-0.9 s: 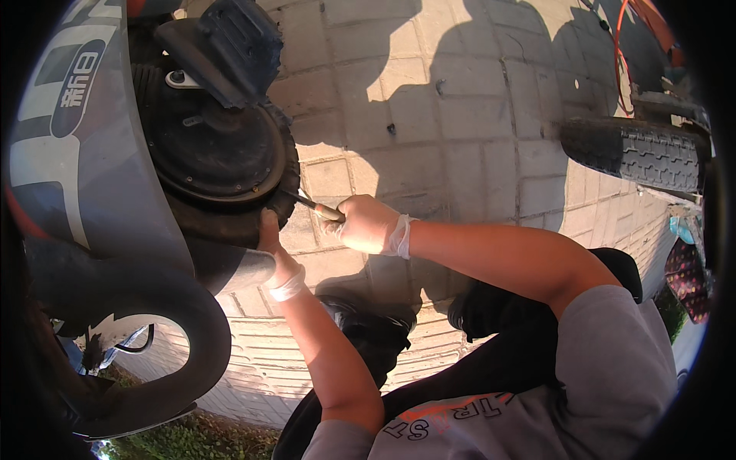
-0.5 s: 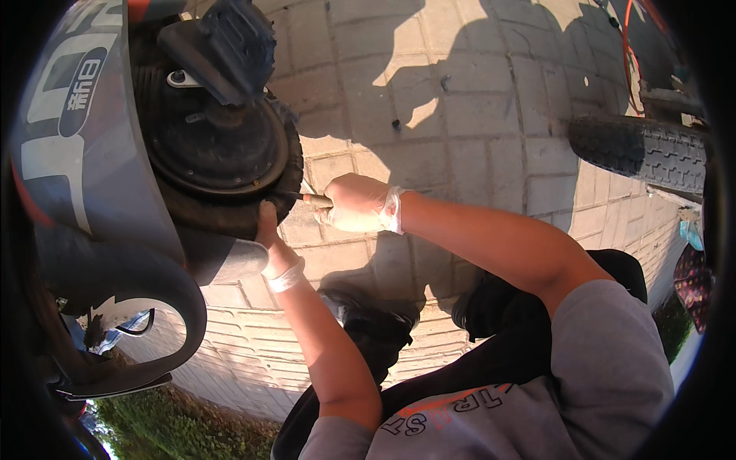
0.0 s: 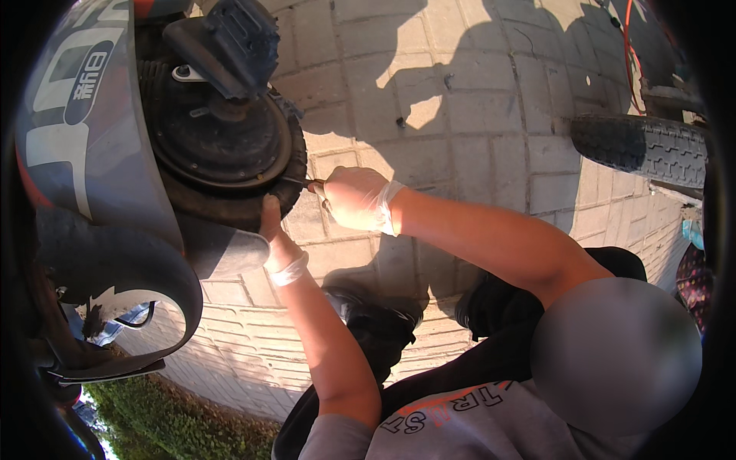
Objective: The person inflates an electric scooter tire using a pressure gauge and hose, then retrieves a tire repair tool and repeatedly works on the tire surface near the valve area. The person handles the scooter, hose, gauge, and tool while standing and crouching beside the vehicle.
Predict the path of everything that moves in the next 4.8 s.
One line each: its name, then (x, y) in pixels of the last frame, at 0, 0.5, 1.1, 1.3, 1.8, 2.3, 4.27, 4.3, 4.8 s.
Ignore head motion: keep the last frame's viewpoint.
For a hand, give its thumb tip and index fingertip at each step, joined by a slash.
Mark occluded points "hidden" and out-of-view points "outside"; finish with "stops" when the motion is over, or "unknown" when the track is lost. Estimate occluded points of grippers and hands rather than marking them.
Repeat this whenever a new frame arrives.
red-handled needle-nose pliers: (313, 185) (311, 203) (312, 177) (313, 178) (314, 180) (304, 189) (306, 177) (306, 175) (329, 159)
left hand: (274, 197)/(249, 185) (274, 199)/(253, 185) (275, 195)/(252, 186) (276, 194)/(252, 184) (279, 194)/(257, 181) (276, 195)/(258, 184) (283, 190)/(253, 183) (283, 190)/(253, 184) (270, 182)/(254, 192)
right hand: (327, 199)/(341, 199) (312, 209)/(319, 217) (337, 191)/(348, 190) (328, 198)/(341, 192) (312, 193)/(334, 208) (301, 203)/(317, 220) (328, 185)/(327, 184) (332, 180)/(329, 180) (356, 162)/(357, 147)

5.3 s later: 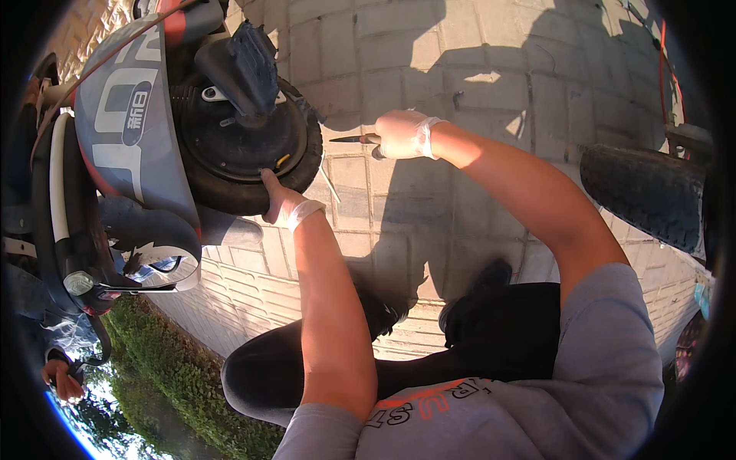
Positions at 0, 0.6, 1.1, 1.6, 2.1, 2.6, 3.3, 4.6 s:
red-handled needle-nose pliers: (365, 139) (374, 161) (319, 191) (465, 149) (477, 169) stops
orange air hose with pressure gauge: (662, 74) (662, 74) (662, 74) (662, 74) (662, 74) (662, 74) (641, 17) (557, 20)
left hand: (263, 168)/(273, 206) (277, 203)/(264, 197) (262, 204)/(252, 199) (377, 181)/(390, 183) (390, 153)/(387, 146) (342, 225)/(343, 217) (325, 254)/(325, 247) (252, 40)/(328, 16)
right hand: (381, 155)/(391, 146) (379, 181)/(398, 172) (331, 211)/(346, 200) (465, 156)/(478, 150) outside/(630, 6) unknown

